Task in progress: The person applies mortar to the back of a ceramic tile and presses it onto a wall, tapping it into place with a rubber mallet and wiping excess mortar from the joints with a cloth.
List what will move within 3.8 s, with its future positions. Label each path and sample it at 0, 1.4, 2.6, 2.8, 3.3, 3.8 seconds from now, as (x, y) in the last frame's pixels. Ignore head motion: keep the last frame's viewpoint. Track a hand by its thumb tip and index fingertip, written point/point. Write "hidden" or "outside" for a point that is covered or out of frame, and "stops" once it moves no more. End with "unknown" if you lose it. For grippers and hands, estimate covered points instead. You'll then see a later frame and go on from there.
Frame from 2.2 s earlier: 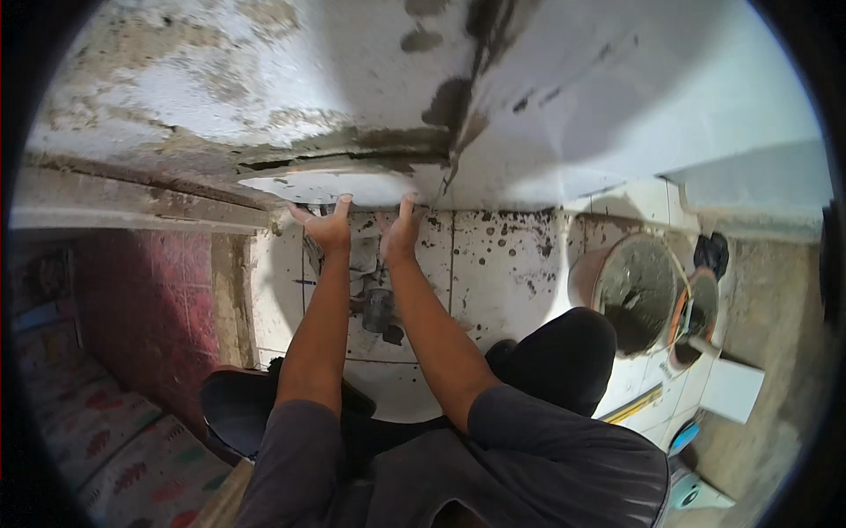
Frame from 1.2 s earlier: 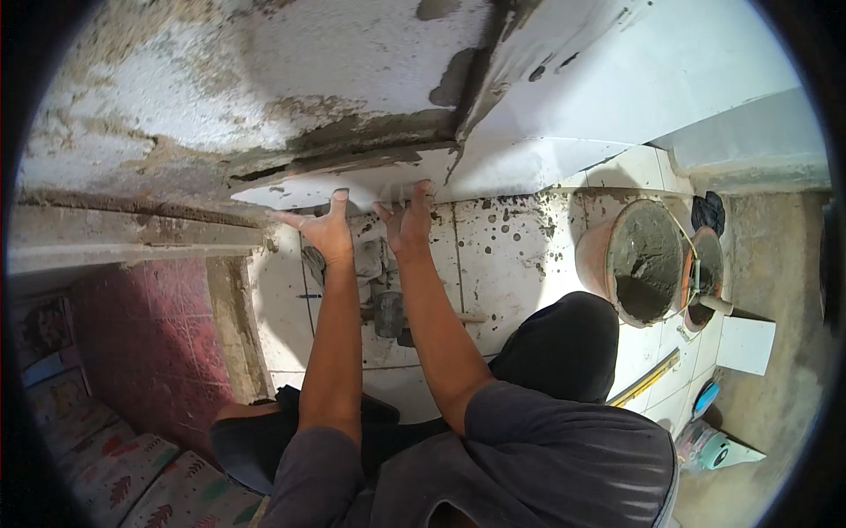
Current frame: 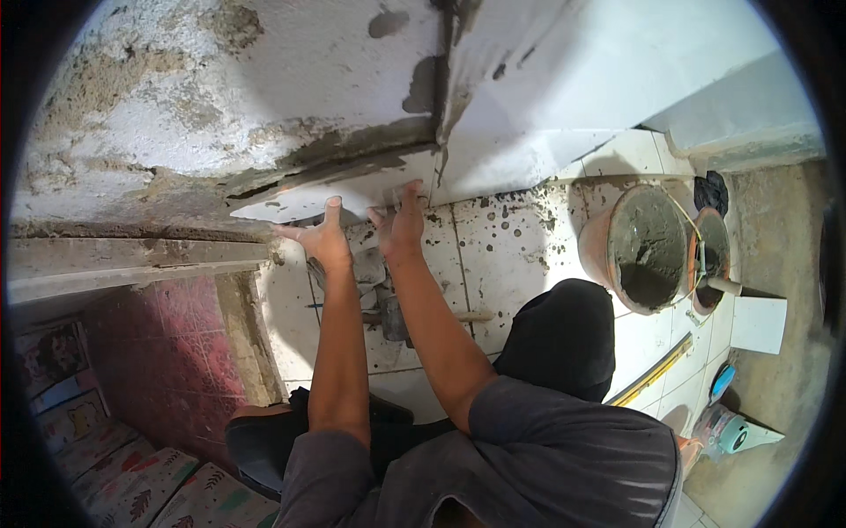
left hand: (328, 197)/(271, 220) (308, 178)/(239, 214) (304, 177)/(240, 206) (289, 198)/(245, 215) (360, 228)/(346, 232) (350, 231)/(340, 239)
right hand: (408, 180)/(411, 184) (382, 164)/(409, 190) (396, 179)/(411, 190) (411, 175)/(410, 181) (422, 179)/(411, 173) (414, 179)/(399, 175)

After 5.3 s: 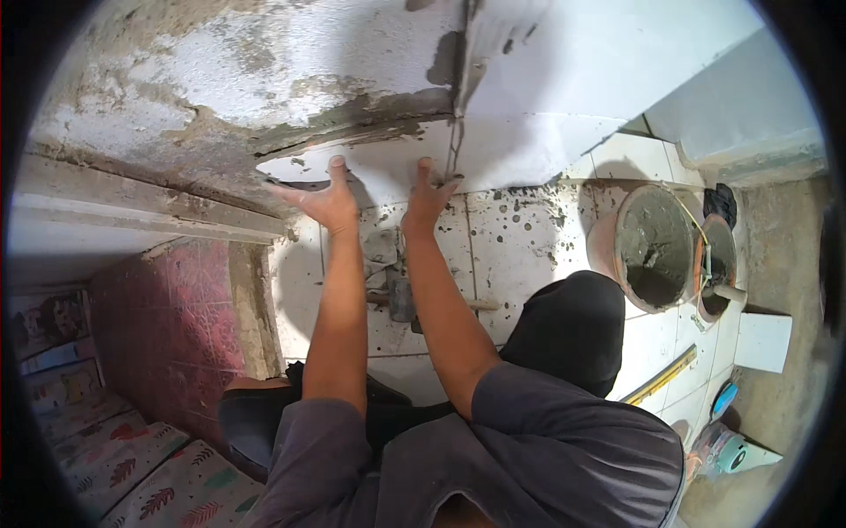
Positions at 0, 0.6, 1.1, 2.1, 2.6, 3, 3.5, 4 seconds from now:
left hand: (337, 155)/(266, 186) (348, 158)/(261, 178) (344, 151)/(251, 175) (293, 168)/(243, 183) (335, 151)/(251, 173) (345, 147)/(254, 165) (348, 147)/(256, 166) (356, 147)/(251, 157)
right hand: (419, 161)/(458, 177) (416, 148)/(446, 173) (405, 144)/(440, 175) (414, 149)/(454, 174) (417, 147)/(456, 171) (419, 146)/(455, 170) (415, 147)/(475, 160) (382, 150)/(464, 144)

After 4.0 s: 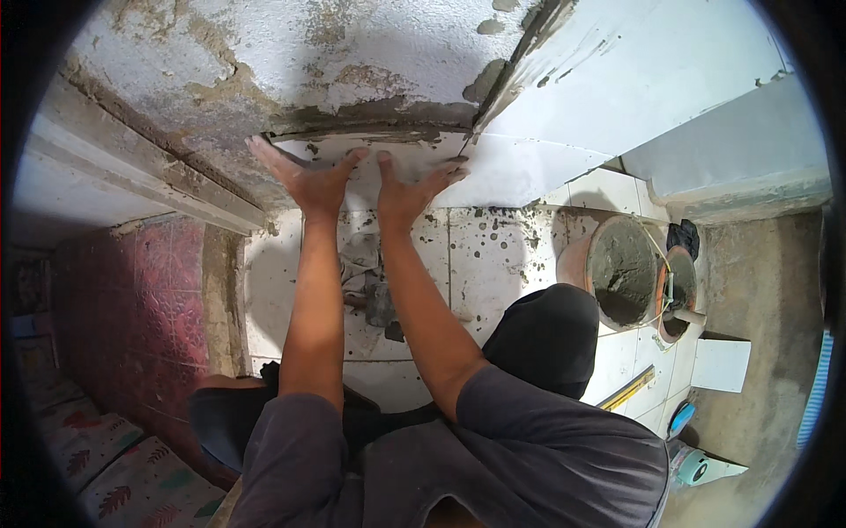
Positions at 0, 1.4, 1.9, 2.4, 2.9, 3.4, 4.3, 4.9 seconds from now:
rubber mallet with wooden handle: (378, 305) (381, 305) (426, 248) (422, 199) (408, 218) (389, 251) (403, 223) (402, 227)
left hand: (360, 149)/(255, 141) (371, 161)/(331, 121) (366, 203)/(355, 201) (358, 174)/(392, 172) (362, 177)/(386, 179) (363, 176)/(378, 179) (366, 177)/(384, 185) (348, 177)/(371, 178)
right hand: (382, 156)/(459, 160) (440, 322)/(436, 301) (456, 267)/(468, 252) (460, 218)/(477, 200) (450, 226)/(463, 203) (439, 233)/(449, 212) (448, 227)/(456, 207) (452, 231)/(461, 210)

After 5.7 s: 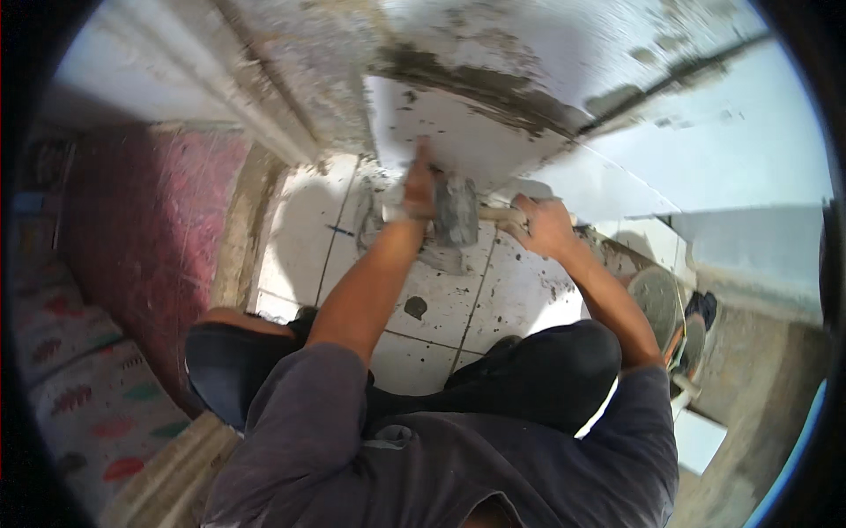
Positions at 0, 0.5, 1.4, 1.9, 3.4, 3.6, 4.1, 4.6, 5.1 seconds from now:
rubber mallet with wooden handle: (456, 211) (441, 166) (486, 204) (495, 182) (478, 258) (476, 268) stops
left hand: (421, 141)/(444, 146) (450, 148)/(451, 151) (430, 141)/(447, 143) (434, 141)/(446, 143) (413, 196)/(402, 195) (400, 186)/(386, 187) (403, 187)/(391, 182) (398, 181)/(390, 185) (391, 175)/(376, 179)
right hand: (513, 224)/(526, 206) (491, 216)/(501, 195) (530, 219)/(550, 204) (530, 216)/(546, 197) (506, 277)/(522, 270) (510, 277)/(523, 268) (522, 96)/(525, 74) (506, 116)/(510, 100) (500, 112)/(508, 104)

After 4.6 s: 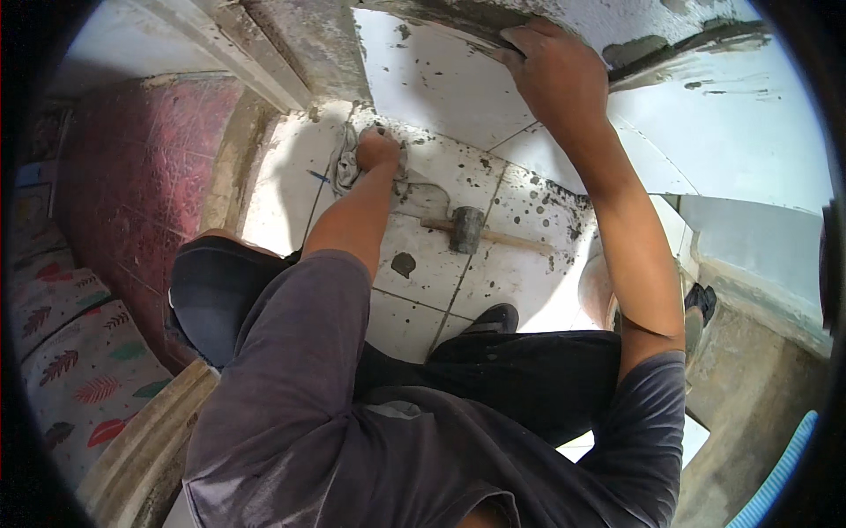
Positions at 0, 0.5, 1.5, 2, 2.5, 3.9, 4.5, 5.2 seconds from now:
left hand: (390, 131)/(382, 135) (383, 124)/(367, 129) (368, 119)/(353, 118) (356, 52)/(337, 36) (362, 29)/(327, 24) (389, 40)/(358, 27) (388, 41)/(354, 29) (383, 40)/(347, 31)
right hand: (506, 58)/(512, 42) (500, 53)/(509, 45) (622, 125)/(609, 86) (589, 117)/(575, 84) (595, 118)/(582, 94) (384, 130)/(394, 135) (379, 130)/(390, 131) (380, 142)/(398, 141)

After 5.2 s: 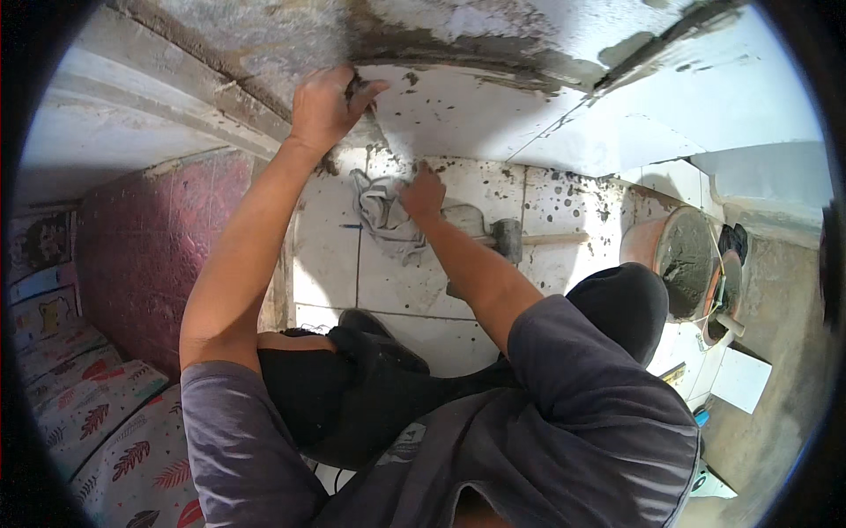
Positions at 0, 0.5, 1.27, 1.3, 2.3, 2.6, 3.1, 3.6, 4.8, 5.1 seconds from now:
dirty gray-white cloth: (391, 214) (391, 214) (391, 214) (391, 214) (378, 232) (357, 195) (573, 140) (421, 85) (508, 169) (458, 150)
left hand: (385, 88)/(347, 87) (369, 75)/(337, 80) (343, 114)/(318, 120) (342, 121)/(318, 128) (366, 233)/(368, 217) (337, 191)/(344, 172) (384, 108)/(361, 102) (375, 109)/(379, 101) (353, 60)/(349, 78) (354, 56)/(349, 68)
right hand: (401, 178)/(417, 173) (431, 152)/(438, 160) (503, 205)/(499, 199) (513, 207)/(510, 200) (472, 252)/(464, 225) (349, 188)/(359, 174) (573, 139)/(591, 141) (455, 88)/(469, 81) (549, 152)/(558, 151) (543, 136)/(554, 138)

